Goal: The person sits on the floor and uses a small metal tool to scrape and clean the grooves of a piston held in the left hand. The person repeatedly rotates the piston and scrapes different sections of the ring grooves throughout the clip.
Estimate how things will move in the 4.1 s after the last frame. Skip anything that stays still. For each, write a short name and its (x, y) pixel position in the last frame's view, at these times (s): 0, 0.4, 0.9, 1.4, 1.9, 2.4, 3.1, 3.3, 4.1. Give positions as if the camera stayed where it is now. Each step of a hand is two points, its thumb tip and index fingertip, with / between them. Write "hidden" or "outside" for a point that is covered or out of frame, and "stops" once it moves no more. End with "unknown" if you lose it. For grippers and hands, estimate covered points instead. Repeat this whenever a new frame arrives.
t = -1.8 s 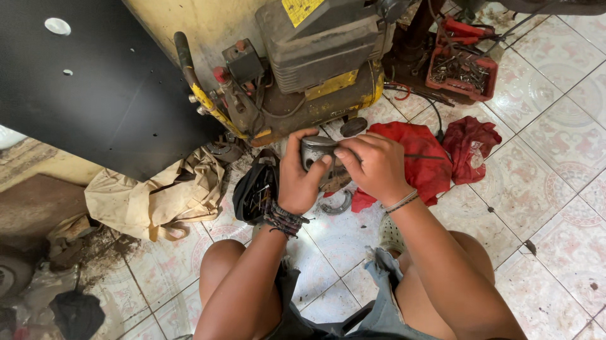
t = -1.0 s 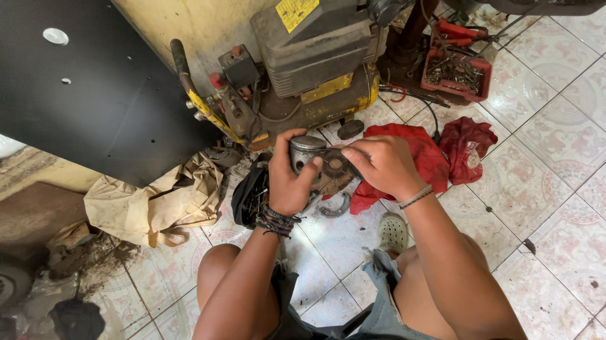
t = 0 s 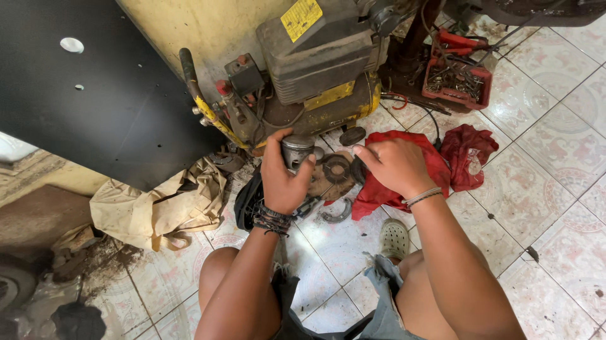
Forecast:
silver metal piston: (297, 152) (304, 153) (307, 152) (311, 151) (316, 152) (308, 149) (301, 154) stops
long thin metal scraping blade: (347, 149) (337, 148) (329, 151) (339, 137) (334, 151) (335, 152) (326, 149) stops
left hand: (308, 153)/(292, 129) (320, 154)/(284, 120) (319, 156)/(287, 119) (323, 161)/(291, 121) (323, 164)/(300, 124) (323, 154)/(279, 116) (317, 148)/(294, 128) (313, 148)/(296, 130) (308, 154)/(289, 133)
right hand: (358, 150)/(372, 168) (345, 149)/(339, 160) (336, 153)/(345, 171) (352, 140)/(341, 169) (343, 149)/(348, 174) (345, 143)/(346, 170) (335, 151)/(352, 168) (337, 152)/(355, 166) (337, 155)/(359, 166)

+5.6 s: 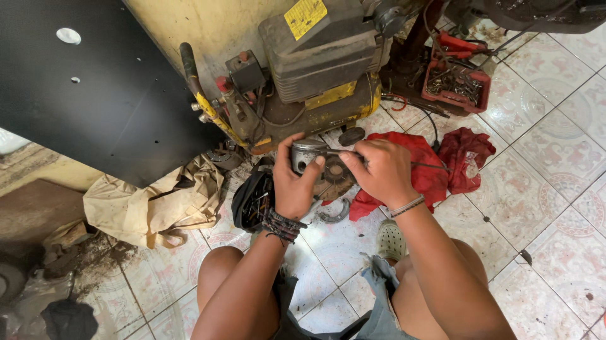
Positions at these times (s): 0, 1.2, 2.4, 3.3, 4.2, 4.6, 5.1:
silver metal piston: (308, 157) (307, 157) (307, 157) (310, 158) (306, 156) (320, 154) (301, 155)
long thin metal scraping blade: (334, 151) (334, 153) (337, 154) (339, 156) (346, 155) (349, 137) (351, 132)
left hand: (318, 154)/(300, 132) (318, 156)/(302, 135) (317, 158)/(302, 135) (323, 162)/(306, 134) (322, 157)/(291, 125) (322, 162)/(312, 127) (299, 145)/(288, 122)
right hand: (342, 154)/(362, 164) (342, 155)/(360, 165) (346, 154)/(366, 170) (345, 157)/(368, 175) (352, 146)/(358, 170) (352, 144)/(348, 182) (362, 138)/(361, 162)

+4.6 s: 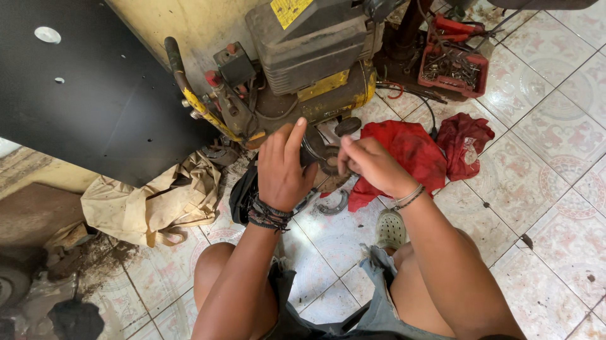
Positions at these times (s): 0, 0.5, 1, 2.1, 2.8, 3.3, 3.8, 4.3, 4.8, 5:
silver metal piston: (312, 145) (293, 148) (297, 153) (312, 154) (303, 149) (292, 147) (303, 148) (302, 145) (307, 149) (309, 149)
long thin metal scraping blade: (340, 127) (342, 122) (341, 123) (328, 150) (324, 146) (335, 143) (330, 147) (333, 147) (328, 151) (329, 151)
left hand: (315, 154)/(301, 119) (290, 137)/(278, 114) (288, 150)/(299, 122) (330, 162)/(305, 129) (320, 154)/(294, 124) (309, 150)/(285, 120) (320, 154)/(296, 123) (318, 150)/(291, 117) (324, 155)/(295, 121) (324, 156)/(296, 122)
right hand: (343, 134)/(341, 173) (354, 128)/(354, 152) (352, 130)/(355, 153) (330, 149)/(351, 177) (332, 147)/(352, 173) (348, 145)/(365, 169) (339, 150)/(353, 173) (343, 147)/(367, 169) (335, 151)/(360, 171) (335, 151)/(361, 171)

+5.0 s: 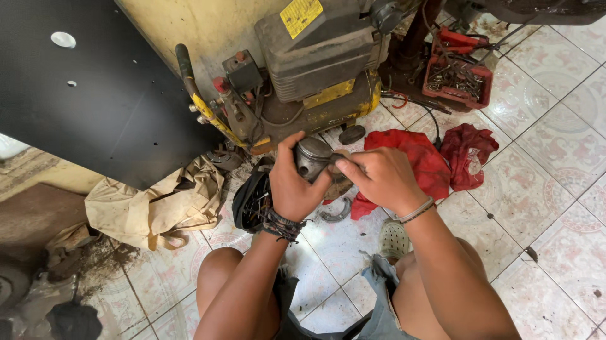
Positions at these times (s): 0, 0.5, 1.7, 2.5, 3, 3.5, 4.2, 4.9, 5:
left hand: (329, 165)/(301, 131) (323, 159)/(293, 129) (318, 157)/(289, 132) (323, 164)/(297, 131) (328, 165)/(298, 131) (325, 161)/(294, 132) (322, 164)/(294, 134) (320, 164)/(294, 134) (327, 168)/(300, 136)

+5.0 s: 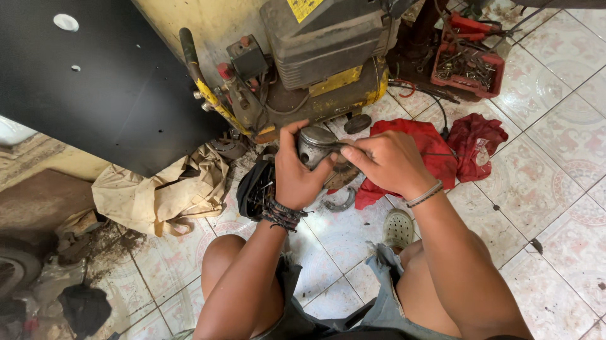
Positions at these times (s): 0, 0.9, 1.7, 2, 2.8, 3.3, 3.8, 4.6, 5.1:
left hand: (335, 155)/(308, 123) (337, 152)/(310, 120) (333, 146)/(306, 110) (328, 151)/(305, 108) (322, 149)/(290, 110) (321, 146)/(288, 109) (320, 148)/(284, 111) (326, 158)/(297, 116) (325, 157)/(296, 115)
right hand: (343, 149)/(368, 168) (346, 147)/(371, 172) (350, 146)/(365, 176) (354, 150)/(362, 169) (348, 158)/(338, 138) (355, 161)/(344, 142) (352, 160)/(342, 143) (356, 161)/(347, 145) (356, 162)/(347, 145)

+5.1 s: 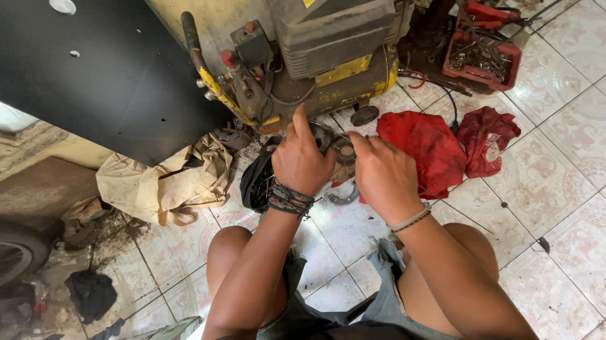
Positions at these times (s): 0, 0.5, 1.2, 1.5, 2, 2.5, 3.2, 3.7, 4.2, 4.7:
silver metal piston: (320, 137) (324, 137) (308, 132) (306, 132) (309, 133) (312, 135) (304, 132) (302, 130) (294, 127) (297, 130)
long thin metal scraping blade: (344, 135) (341, 135) (342, 136) (340, 137) (339, 135) (337, 134) (340, 134) (332, 129) (334, 131) (328, 129)
left hand: (330, 148)/(300, 104) (334, 150)/(308, 104) (320, 140)/(285, 99) (319, 138)/(282, 101) (319, 139)/(287, 101) (321, 143)/(288, 104) (318, 136)/(280, 104) (316, 135)/(278, 102) (313, 125)/(269, 92) (313, 127)/(272, 97)
right hand: (362, 154)/(352, 136) (357, 153)/(348, 135) (363, 152)/(349, 135) (359, 152)/(347, 137) (358, 154)/(348, 137) (352, 152)/(342, 137) (359, 151)/(347, 137) (350, 149)/(338, 131) (356, 145)/(342, 129) (352, 139)/(337, 124)

